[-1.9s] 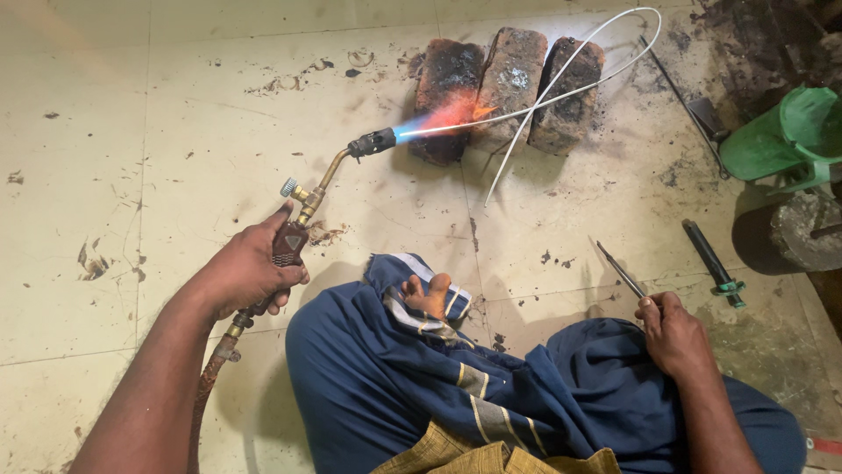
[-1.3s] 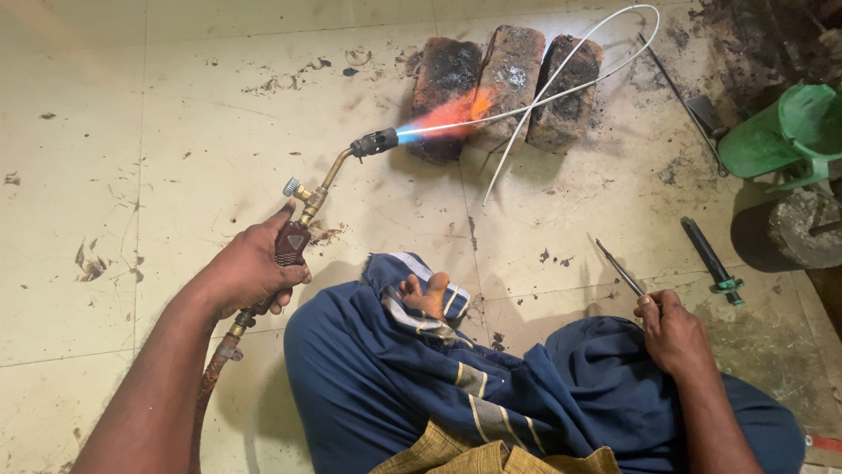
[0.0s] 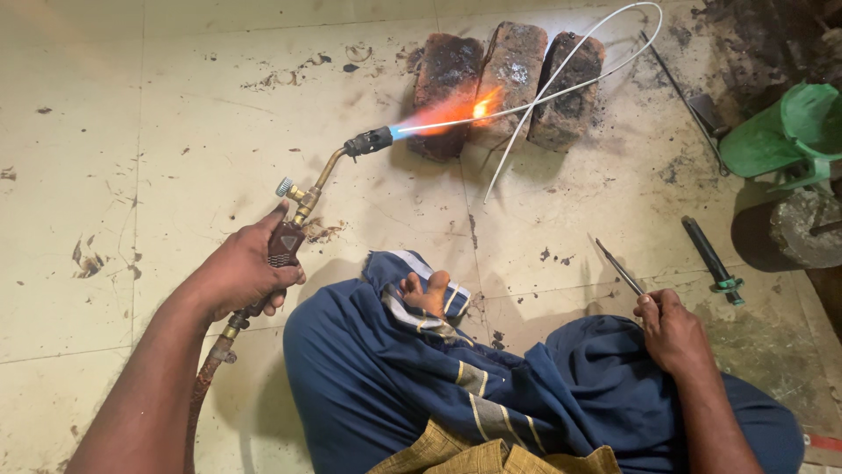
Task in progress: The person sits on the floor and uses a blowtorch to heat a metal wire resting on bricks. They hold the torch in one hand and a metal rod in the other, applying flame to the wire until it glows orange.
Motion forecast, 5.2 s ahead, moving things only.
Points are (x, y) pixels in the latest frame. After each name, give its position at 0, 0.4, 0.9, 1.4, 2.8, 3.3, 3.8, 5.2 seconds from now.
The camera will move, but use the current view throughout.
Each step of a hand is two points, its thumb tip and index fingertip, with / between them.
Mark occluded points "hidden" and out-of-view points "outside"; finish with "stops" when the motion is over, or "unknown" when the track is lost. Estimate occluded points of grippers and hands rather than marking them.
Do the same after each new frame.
brass blowtorch with brown handle: (301, 213) (303, 213) (303, 215) (318, 211) (363, 227) stops
left hand: (305, 274)/(280, 203) (306, 273)/(283, 203) (305, 274)/(282, 202) (318, 272)/(299, 203) (370, 279)/(344, 220) stops

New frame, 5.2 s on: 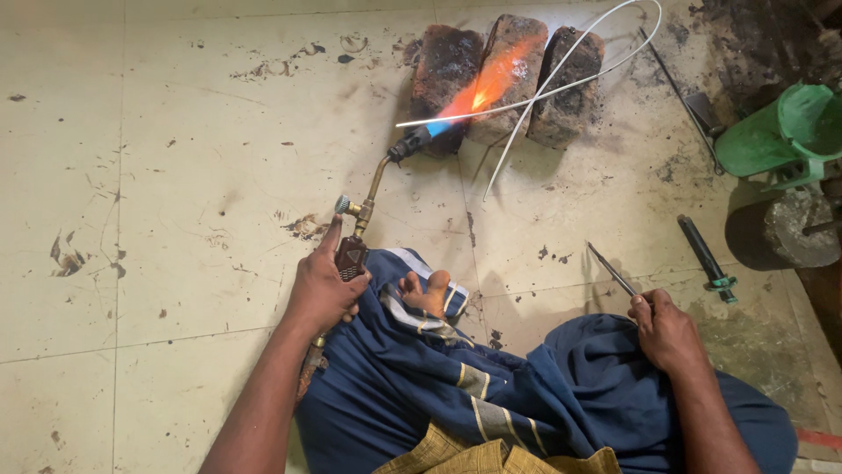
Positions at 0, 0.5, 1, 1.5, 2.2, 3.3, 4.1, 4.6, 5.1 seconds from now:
brass blowtorch with brown handle: (362, 224) (371, 221) (391, 216) (398, 217) (396, 221) (390, 223) (398, 222) (383, 228) (378, 230)
left hand: (364, 277)/(333, 214) (374, 275)/(348, 210) (393, 269)/(364, 206) (405, 266)/(374, 205) (402, 270)/(369, 211) (399, 273)/(363, 215) (406, 272)/(370, 213) (393, 280)/(354, 221) (387, 282)/(348, 223)

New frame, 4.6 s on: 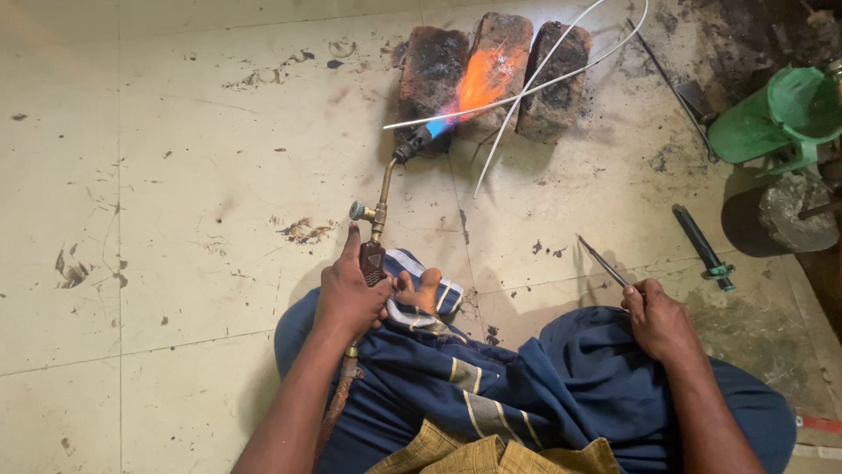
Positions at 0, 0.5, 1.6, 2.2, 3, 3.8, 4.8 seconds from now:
brass blowtorch with brown handle: (376, 229) (371, 231) (367, 230) (409, 217) (433, 217) (427, 219) (426, 219)
left hand: (388, 280)/(348, 223) (382, 282)/(342, 226) (379, 282)/(338, 225) (419, 266)/(383, 209) (449, 266)/(407, 214) stops

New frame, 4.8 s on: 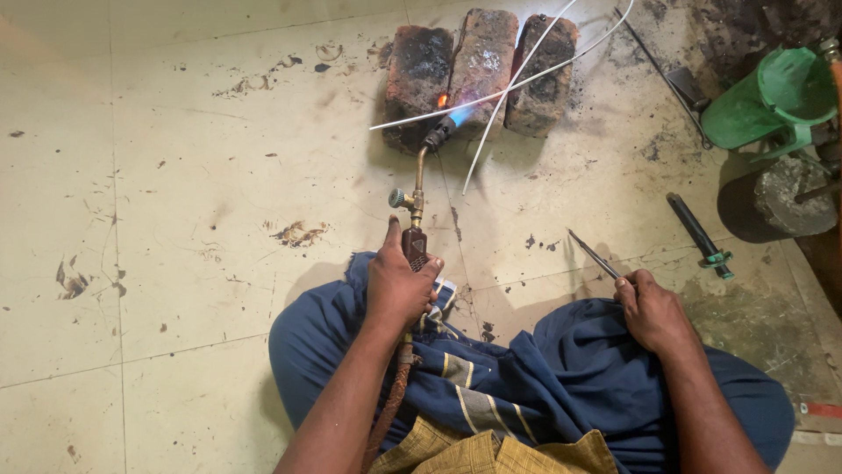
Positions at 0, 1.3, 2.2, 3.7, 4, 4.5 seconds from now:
thin pointed metal rod tool: (600, 261) (600, 261) (601, 262) (599, 259) (560, 218) (517, 186)
right hand: (621, 279)/(627, 285) (621, 280)/(628, 285) (622, 279)/(629, 286) (620, 278)/(626, 283) (583, 242)/(584, 244) (539, 200)/(538, 208)

